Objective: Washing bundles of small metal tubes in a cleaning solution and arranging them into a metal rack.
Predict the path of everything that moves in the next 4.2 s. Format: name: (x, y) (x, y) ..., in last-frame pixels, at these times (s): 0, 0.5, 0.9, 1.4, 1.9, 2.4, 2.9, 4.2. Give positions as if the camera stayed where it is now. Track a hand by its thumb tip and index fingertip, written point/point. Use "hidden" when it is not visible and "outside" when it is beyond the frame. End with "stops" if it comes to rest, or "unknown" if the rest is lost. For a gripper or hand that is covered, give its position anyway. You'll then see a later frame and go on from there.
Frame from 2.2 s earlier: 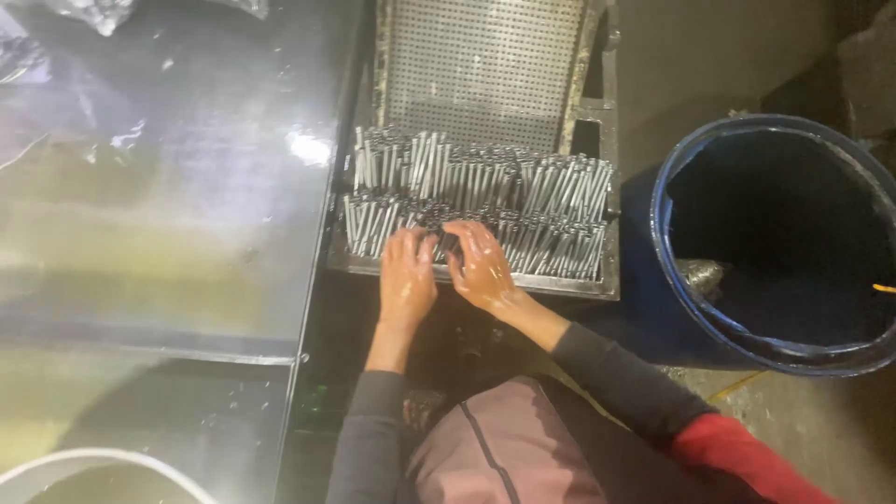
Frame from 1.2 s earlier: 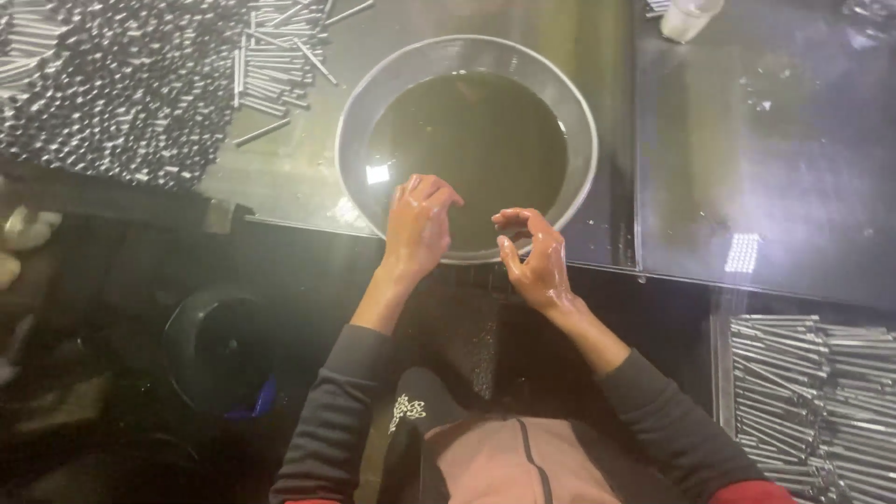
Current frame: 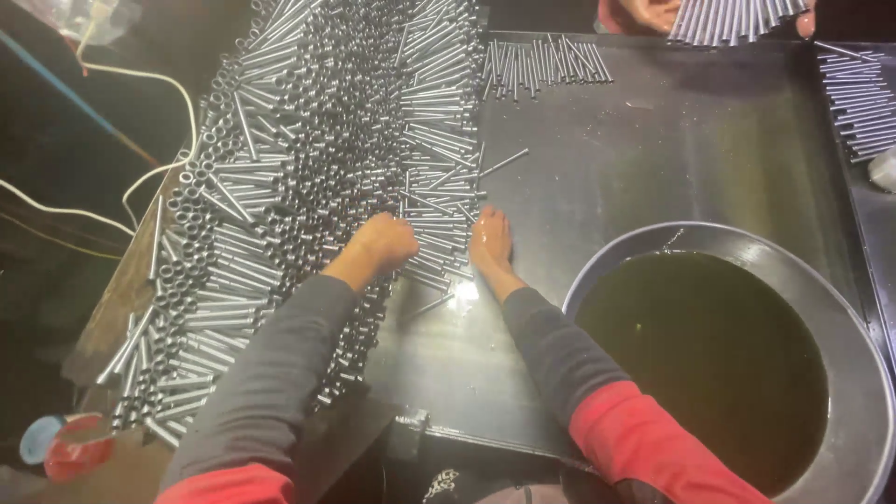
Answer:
bundle of small metal tubes: hidden hidden hidden (429, 237) (434, 225) (431, 219) hidden (675, 309)
single metal tube: hidden (472, 315) (462, 317) hidden hidden hidden (430, 292) (430, 292)
left hand: (393, 253)/(399, 256) (412, 244)/(416, 243) (426, 236)/(422, 232) (415, 233)/(432, 185) (423, 213)/(434, 180) (432, 167)/(433, 167) (523, 164)/(532, 161) (693, 329)/(633, 311)
right hand: (480, 227)/(485, 219) (457, 303)/(466, 303) (443, 300)/(463, 303) (420, 260)/(439, 286) (424, 249)/(442, 279) (422, 254)/(442, 270) (488, 286)/(497, 266) (676, 323)/(693, 337)

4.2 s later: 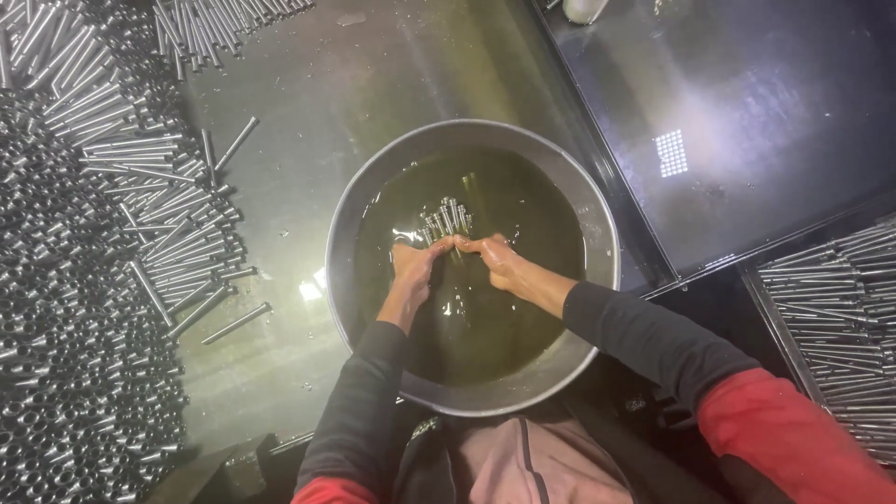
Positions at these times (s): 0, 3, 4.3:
bundle of small metal tubes: (448, 227) (495, 105) (539, 111)
left hand: (459, 242)/(418, 246) (475, 201)/(438, 88) (534, 181)/(464, 17)
right hand: (450, 241)/(484, 240) (576, 139)/(516, 96) (505, 173)/(590, 80)

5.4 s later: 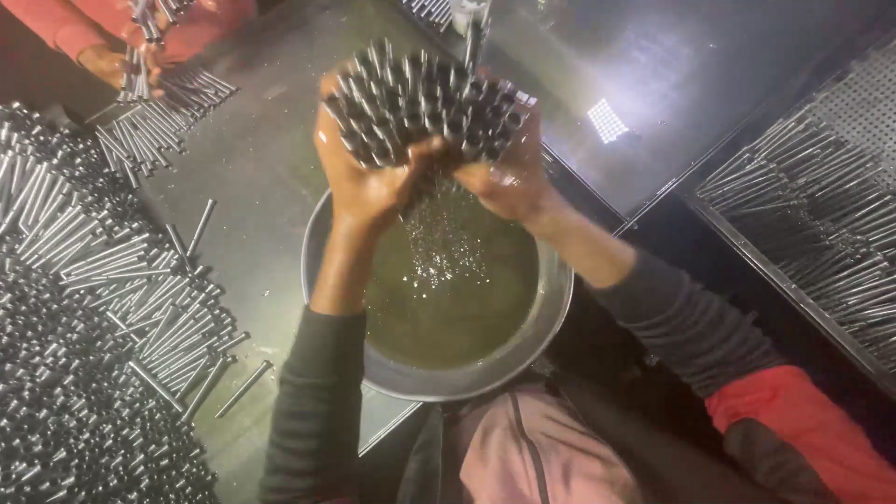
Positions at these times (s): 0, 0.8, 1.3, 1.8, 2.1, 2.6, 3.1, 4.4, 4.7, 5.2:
bundle of small metal tubes: (424, 109) (613, 105) (651, 142) (647, 137) (754, 98) (877, 146) (867, 150) (887, 148) (876, 146) (886, 138)
left hand: (436, 149)/(363, 77) (631, 133)/(584, 74) (648, 160)/(625, 134) (645, 155)/(614, 135) (748, 120)/(708, 90) (869, 164)/(861, 117) (879, 163)/(863, 123) (879, 167)/(886, 113) (850, 171)/(869, 120) (874, 161)/(875, 117)
right hand: (436, 171)/(441, 140) (602, 139)/(643, 69) (654, 155)/(656, 113) (660, 141)/(667, 106) (769, 102)/(793, 81) (876, 161)/outside (848, 160)/outside (854, 165)/outside (855, 160)/outside (872, 144)/outside

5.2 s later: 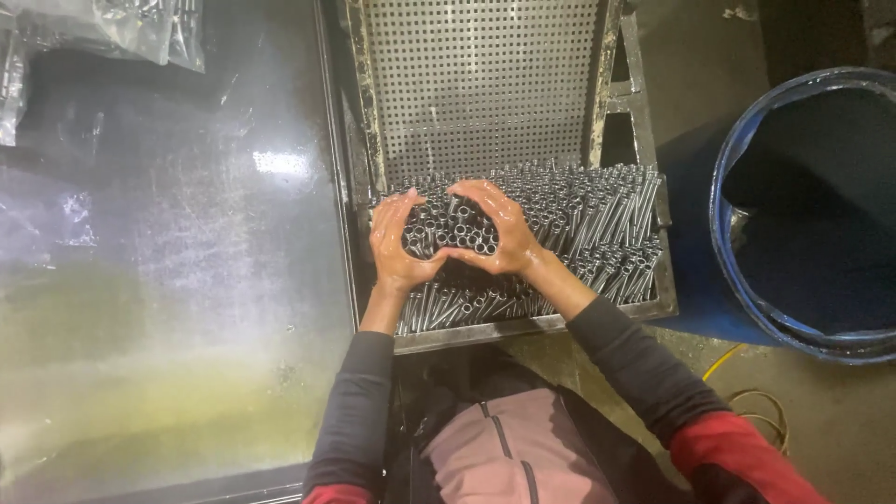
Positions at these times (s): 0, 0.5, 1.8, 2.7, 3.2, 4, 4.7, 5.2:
bundle of small metal tubes: (449, 228) (447, 234) (431, 242) (422, 243) (423, 246) (431, 245) (453, 243) (466, 239)
left hand: (464, 250)/(422, 199) (463, 251)/(434, 211) (396, 242)/(392, 204) (387, 254)/(385, 251) (389, 255)/(386, 250) (443, 268)/(416, 217) (446, 271)/(417, 200) (490, 257)/(495, 212)
right hand: (445, 258)/(453, 189) (448, 245)/(450, 209) (455, 260)/(443, 209) (460, 264)/(455, 217) (458, 260)/(457, 222) (442, 262)/(446, 218) (482, 271)/(501, 256) (485, 251)/(496, 247)

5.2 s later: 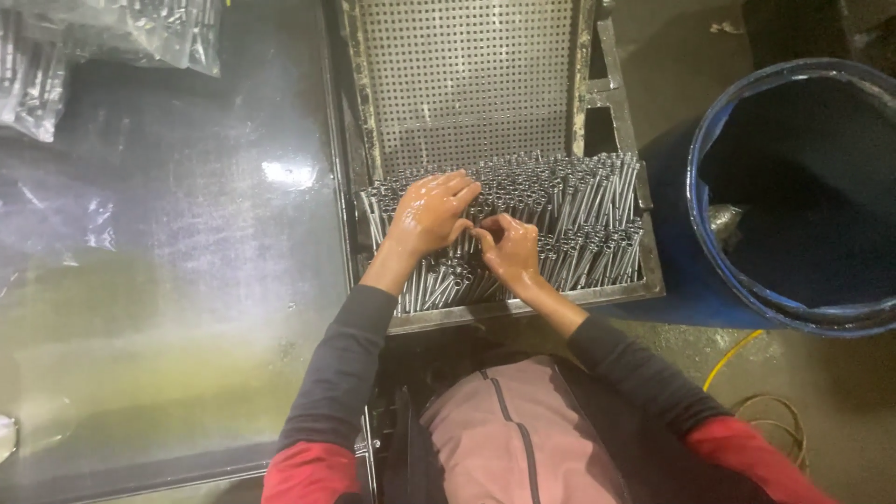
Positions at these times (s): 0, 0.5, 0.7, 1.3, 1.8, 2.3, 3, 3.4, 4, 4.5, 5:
bundle of small metal tubes: (451, 217) (465, 216) (458, 213) (437, 212) (427, 213) (421, 214) (410, 212) (413, 213) (417, 215) (410, 213) (407, 212)
left hand: (473, 233)/(477, 189) (477, 220)/(468, 183) (452, 237)/(457, 173) (416, 246)/(417, 170) (430, 232)/(424, 186) (405, 222)/(414, 178) (413, 224)/(391, 205) (406, 221)/(396, 198) (400, 219)/(399, 195) (403, 214)/(392, 194) (408, 225)/(381, 197)
right hand: (469, 229)/(480, 226) (470, 219)/(492, 203) (457, 224)/(464, 173) (451, 226)/(455, 171) (425, 243)/(413, 174) (426, 240)/(409, 169) (425, 240)/(411, 182) stops

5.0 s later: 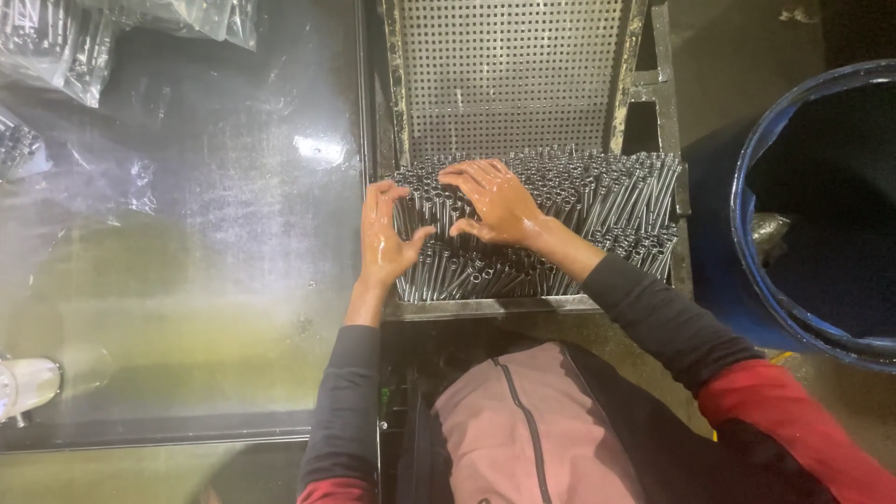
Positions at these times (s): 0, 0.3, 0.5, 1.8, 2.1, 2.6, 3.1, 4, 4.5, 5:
bundle of small metal tubes: (434, 207) (442, 207) (450, 212) (448, 206) (454, 210) (452, 204) (463, 200) (437, 254) hidden hidden
left hand: (434, 220)/(409, 190) (456, 197)/(442, 161) (456, 195)/(447, 171) (391, 193)/(382, 175) (390, 192)/(380, 170) (474, 194)/(419, 160) (460, 181)/(443, 169) (448, 251)/(447, 221) outside outside
right hand: (446, 233)/(441, 176) (441, 222)/(445, 174) (449, 216)/(449, 184) (410, 141)/(408, 153) (403, 189)/(400, 199) (461, 171)/(445, 164) (457, 168)/(441, 162) (467, 219)/(451, 208) outside outside

